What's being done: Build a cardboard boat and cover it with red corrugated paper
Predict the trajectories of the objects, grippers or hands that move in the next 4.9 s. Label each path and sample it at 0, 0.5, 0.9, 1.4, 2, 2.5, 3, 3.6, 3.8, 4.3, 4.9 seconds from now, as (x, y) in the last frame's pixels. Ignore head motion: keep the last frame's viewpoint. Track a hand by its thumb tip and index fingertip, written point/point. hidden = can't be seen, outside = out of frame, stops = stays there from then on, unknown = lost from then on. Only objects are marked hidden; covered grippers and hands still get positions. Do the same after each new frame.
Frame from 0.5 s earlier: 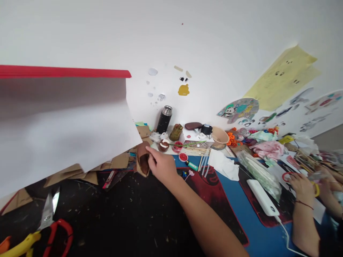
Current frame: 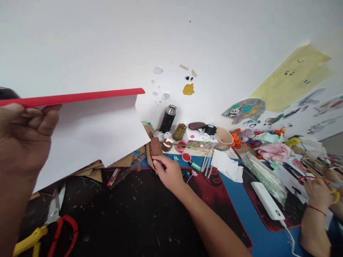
red corrugated paper sheet with white back: hidden (99, 129) (97, 135) (99, 135) (109, 141) (112, 140) (118, 131) (106, 112) (104, 130) (103, 142) (103, 145)
scissors with red and yellow handles: (51, 223) (51, 223) (51, 223) (52, 225) (104, 225) (109, 226) (142, 216) (146, 218) (151, 210) (141, 206) (132, 199)
right hand: (154, 161)/(150, 159) (143, 205)/(139, 204) outside/(75, 248) outside (127, 251)/(125, 245) (119, 245)/(123, 227) (150, 242)/(144, 218) (145, 246)/(146, 220) (150, 232)/(147, 210) (146, 217)/(135, 209) (120, 218)/(128, 199)

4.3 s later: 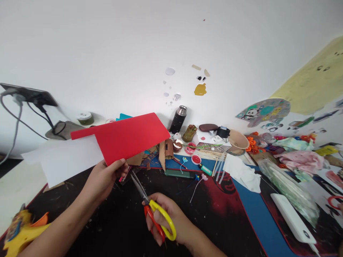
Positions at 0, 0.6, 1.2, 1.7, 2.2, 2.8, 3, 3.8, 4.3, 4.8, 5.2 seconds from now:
red corrugated paper sheet with white back: (118, 139) (117, 142) (121, 143) (121, 144) (121, 144) (121, 145) stops
scissors with red and yellow handles: (150, 204) (141, 196) (140, 192) (140, 192) (140, 191) (140, 193) (140, 193) (141, 194) (140, 195) (141, 199) (140, 201)
left hand: (128, 159)/(125, 162) (129, 165)/(124, 169) (133, 169)/(127, 176) (133, 170)/(129, 174) (134, 170)/(129, 175) (133, 171)/(128, 177) (133, 172)/(128, 177) (122, 158)/(120, 167) (121, 158)/(118, 172) (122, 159)/(118, 173) (122, 159)/(115, 174)
right hand: (154, 215)/(144, 206) (130, 213)/(137, 195) (127, 203)/(136, 192) (128, 203)/(137, 192) (128, 200)/(136, 192) (128, 200)/(134, 194) (128, 200)/(135, 194) (131, 200)/(134, 195) (128, 204)/(135, 196) (130, 209)/(130, 197) (122, 226)/(127, 199)

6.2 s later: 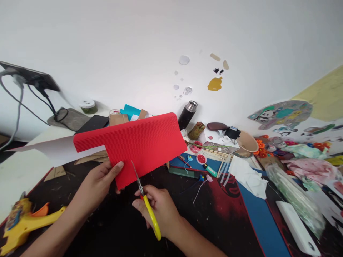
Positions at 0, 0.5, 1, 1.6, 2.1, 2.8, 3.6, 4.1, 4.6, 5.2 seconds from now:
left hand: (127, 161)/(124, 174) (130, 162)/(126, 170) (129, 158)/(123, 170) (123, 152)/(117, 164) stops
right hand: (129, 204)/(133, 198) (129, 200)/(135, 202) (129, 200)/(133, 201) (127, 206)/(133, 198) (123, 222)/(133, 195) (125, 229)/(130, 193) (127, 204)/(133, 200) (128, 202)/(133, 200) stops

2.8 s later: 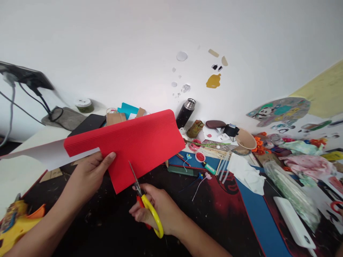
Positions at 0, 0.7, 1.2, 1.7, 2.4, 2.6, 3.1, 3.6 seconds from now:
red corrugated paper sheet with white back: (126, 143) (129, 146) (131, 149) stops
right hand: (124, 229)/(129, 193) (125, 204)/(132, 199) (127, 202)/(132, 199) (127, 201)/(137, 202) (126, 199)/(135, 202) (126, 199)/(136, 202) (125, 199)/(137, 202) (124, 207)/(134, 204)

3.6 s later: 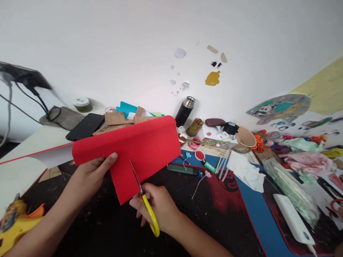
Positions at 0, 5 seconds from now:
scissors with red and yellow handles: (143, 194) (150, 204)
right hand: (123, 206)/(133, 202) (156, 218)/(137, 208)

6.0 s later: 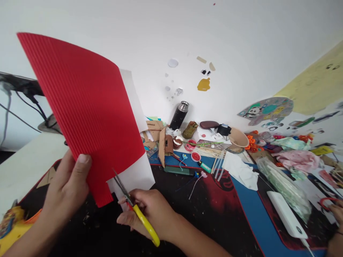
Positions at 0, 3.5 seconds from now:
right hand: (107, 233)/(117, 207) (106, 255)/(130, 218)

